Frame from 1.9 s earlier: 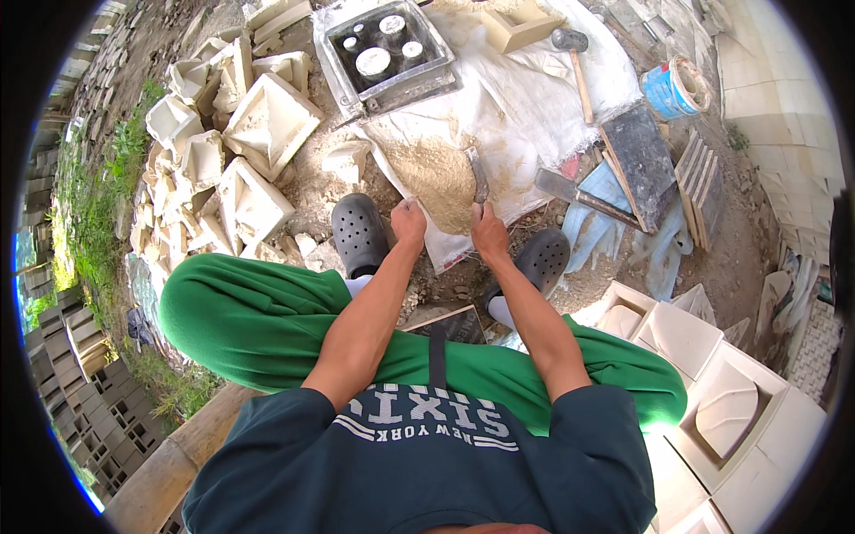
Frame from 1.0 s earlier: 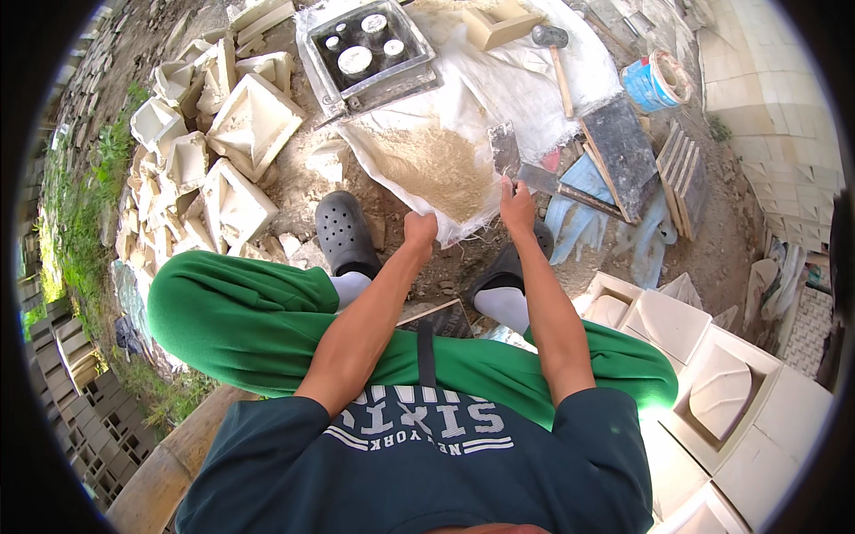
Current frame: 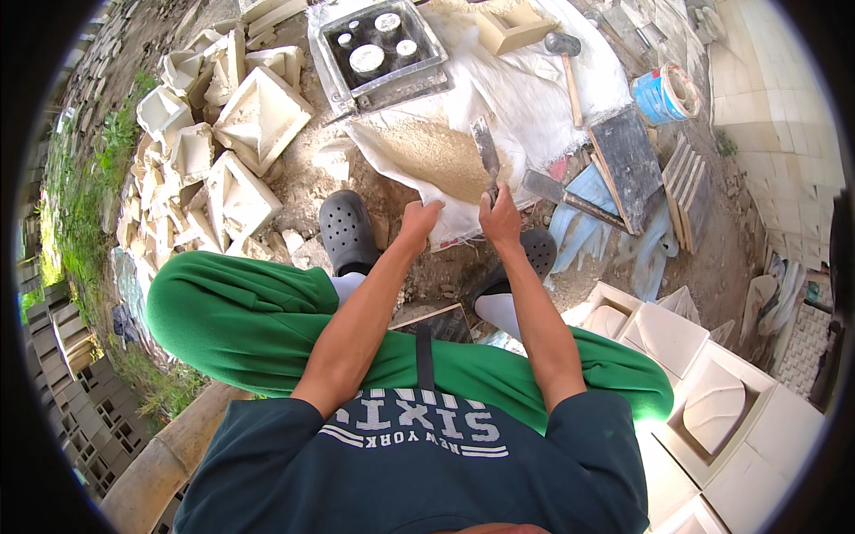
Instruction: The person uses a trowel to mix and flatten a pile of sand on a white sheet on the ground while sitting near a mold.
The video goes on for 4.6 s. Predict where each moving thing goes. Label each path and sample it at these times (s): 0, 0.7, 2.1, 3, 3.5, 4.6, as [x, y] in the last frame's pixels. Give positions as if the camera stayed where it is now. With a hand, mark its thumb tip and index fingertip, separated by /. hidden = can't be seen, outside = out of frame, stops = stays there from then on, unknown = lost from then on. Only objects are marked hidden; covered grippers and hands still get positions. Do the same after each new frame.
metal trowel: [488, 155] [471, 173] [512, 186] [471, 177] [448, 182] [433, 204]
left hand: [437, 201]/[438, 207] [414, 200]/[416, 203] [419, 198]/[420, 197] [414, 201]/[418, 198] [416, 200]/[417, 202] [410, 209]/[413, 207]
right hand: [484, 195]/[498, 185] [455, 211]/[469, 200] [491, 205]/[501, 207] [459, 212]/[471, 208] [446, 219]/[458, 215] [451, 239]/[458, 228]

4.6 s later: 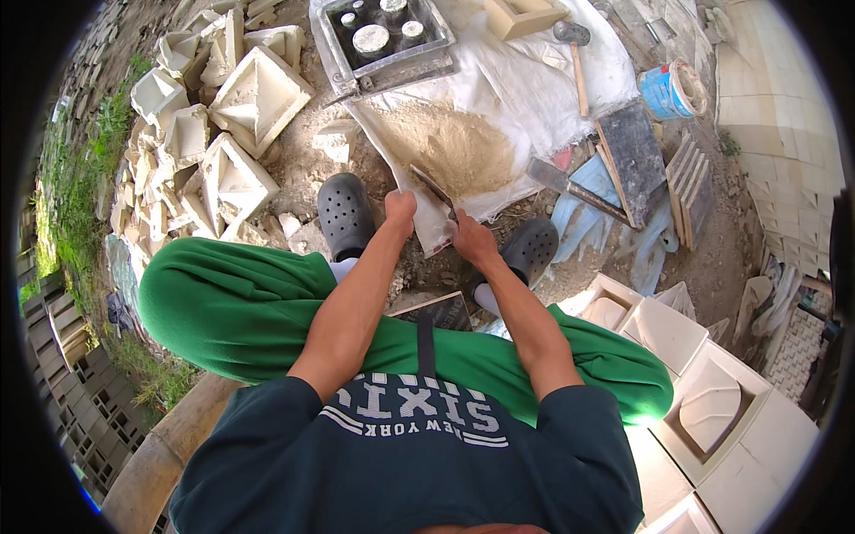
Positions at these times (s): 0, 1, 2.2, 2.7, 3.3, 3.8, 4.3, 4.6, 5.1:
metal trowel: [434, 188] [480, 177] [465, 172] [470, 158] [455, 163] [436, 174] [437, 188] [443, 185] [443, 191]
left hand: [410, 193]/[413, 191] [419, 196]/[420, 198] [415, 191]/[417, 190] [415, 191]/[420, 186] [415, 189]/[418, 182] [409, 193]/[415, 187] [419, 207]/[420, 207] stops
right hand: [452, 224]/[459, 214] [462, 217]/[475, 212] [454, 205]/[460, 205] [465, 196]/[474, 191] [456, 198]/[469, 194] [447, 209]/[458, 207] [452, 221]/[463, 217] stops

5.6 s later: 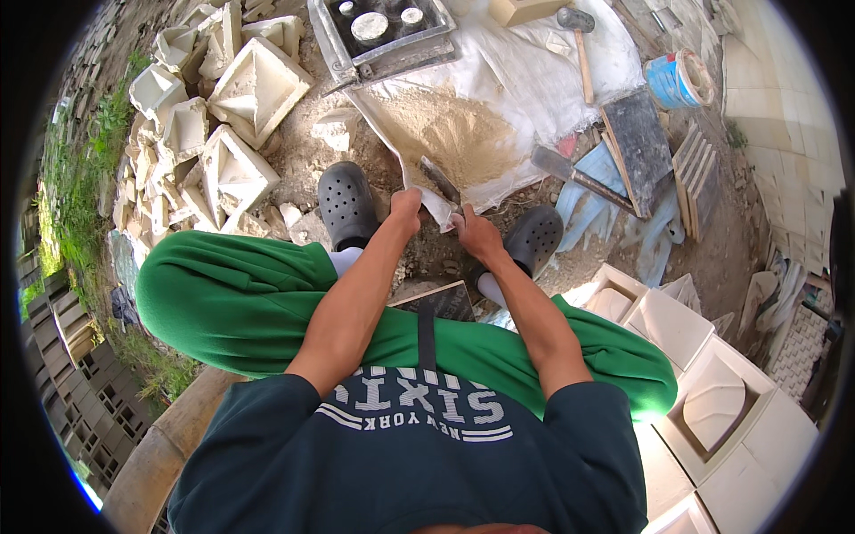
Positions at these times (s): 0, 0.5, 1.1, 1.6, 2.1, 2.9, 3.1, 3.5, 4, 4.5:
metal trowel: [442, 184] [430, 151] [409, 87] [438, 115] [454, 109] [489, 118] [448, 134] [457, 131] [433, 145] [410, 143]
left hand: [419, 191]/[423, 191] [402, 170]/[402, 175] [406, 168]/[402, 173] [400, 166]/[397, 170] [398, 162]/[403, 170] [394, 163]/[402, 163] [399, 164]/[405, 167] [400, 167]/[408, 168] stops
right hand: [455, 216]/[467, 214] [439, 185]/[451, 182] [427, 85]/[439, 80] [461, 109]/[467, 106] [475, 126]/[485, 125] [478, 151]/[487, 152] [454, 169]/[467, 165] [452, 171]/[463, 169] [438, 179]/[451, 175] [420, 175]/[433, 174]

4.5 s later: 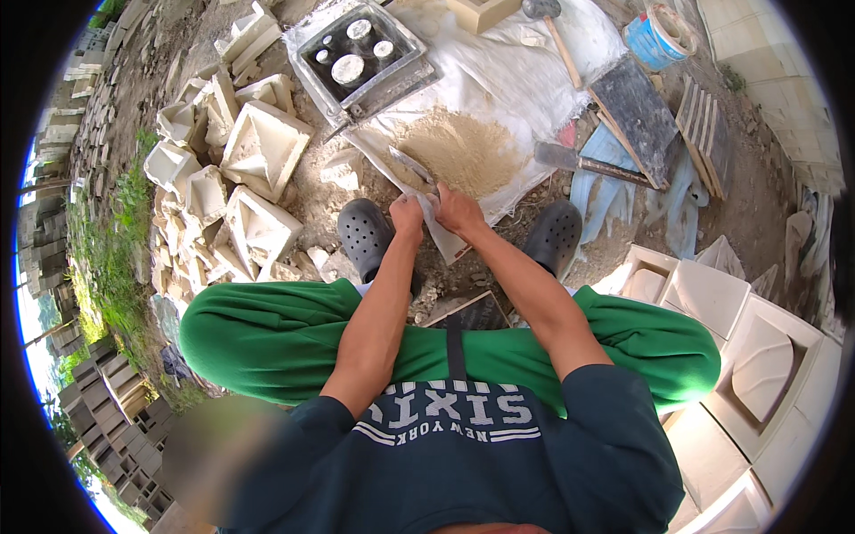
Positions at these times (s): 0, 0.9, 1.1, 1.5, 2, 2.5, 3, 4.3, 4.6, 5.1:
metal trowel: [415, 170] [464, 158] [457, 166] [461, 175] [466, 167] [474, 163] [494, 157] [451, 118] [452, 132] [447, 155]
left hand: [413, 196]/[422, 197] [409, 192]/[417, 195] [411, 200]/[416, 202] [438, 216]/[437, 217] [440, 213]/[440, 216] [441, 212]/[443, 214] [439, 208]/[438, 213] [404, 183]/[406, 185] [399, 181]/[406, 181] [415, 196]/[423, 195]
right hand: [431, 197]/[444, 194] [471, 184]/[484, 177] [464, 196]/[476, 192] [465, 213]/[476, 208] [473, 196]/[485, 191] [483, 193]/[495, 190] [488, 193]/[499, 190] [474, 135]/[483, 132] [471, 159]/[482, 153] [459, 182]/[471, 180]

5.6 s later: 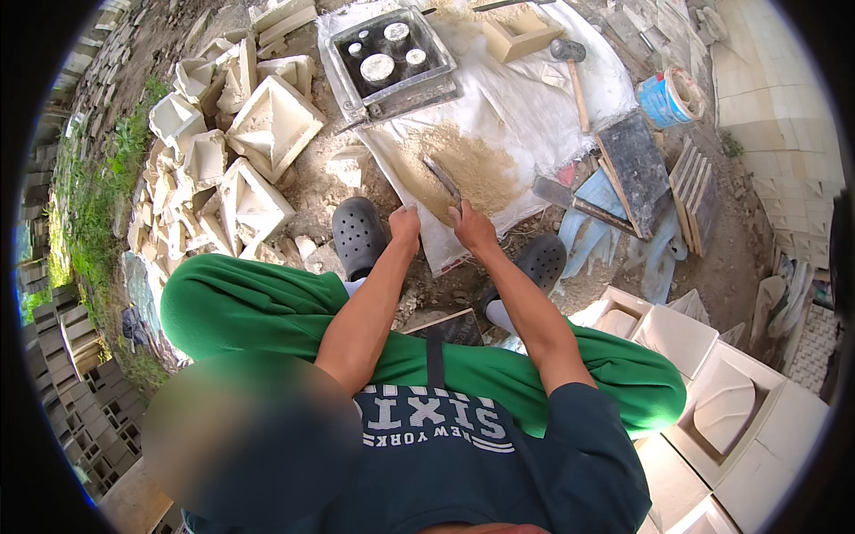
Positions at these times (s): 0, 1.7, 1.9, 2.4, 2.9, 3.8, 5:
metal trowel: [444, 180] [423, 154] [426, 144] [437, 146] [424, 142] [447, 147] [403, 138]
left hand: [414, 204]/[422, 205] [408, 209]/[413, 210] [407, 208]/[410, 209] [411, 209]/[414, 212] [410, 202]/[414, 203] [415, 196]/[418, 197] [409, 191]/[409, 189]
right hand: [453, 204]/[466, 204] [438, 188]/[451, 183] [435, 173]/[449, 170] [442, 171]/[456, 166] [432, 167]/[449, 165] [450, 172]/[466, 172] [413, 170]/[429, 166]

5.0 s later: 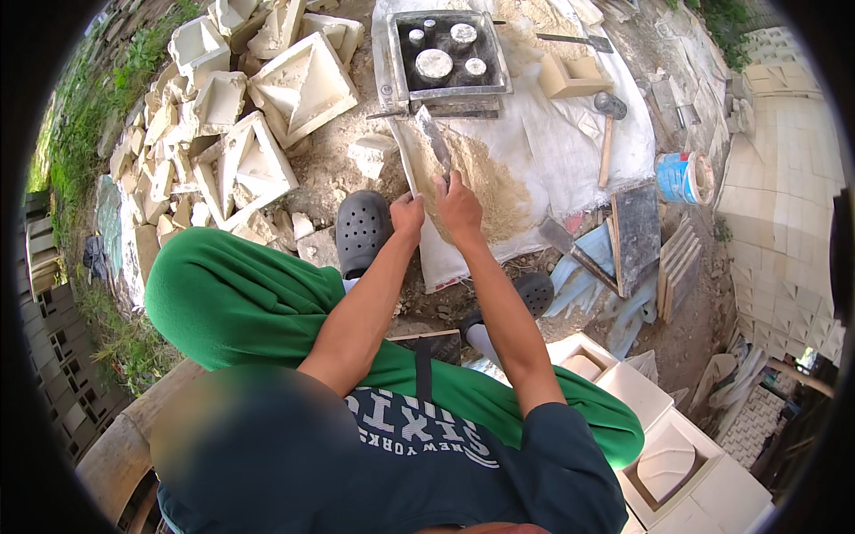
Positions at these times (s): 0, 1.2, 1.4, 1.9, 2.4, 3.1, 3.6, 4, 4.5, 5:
metal trowel: [436, 144] [441, 180] [450, 176] [447, 207] [436, 221] [444, 204] [448, 181] [441, 185] [452, 169] [454, 148]
left hand: [420, 196]/[419, 193] [414, 187]/[413, 176] [410, 188]/[411, 183] [414, 204]/[420, 214] [413, 207]/[413, 212] [415, 210]/[412, 209] stops
right hand: [437, 180]/[451, 179] [438, 214]/[450, 212] [443, 214]/[455, 212] [445, 248]/[454, 247] [441, 254]/[453, 249] [448, 238]/[458, 237] [450, 209]/[462, 209] [443, 223]/[455, 224] [448, 212]/[462, 212] [464, 172]/[476, 168]

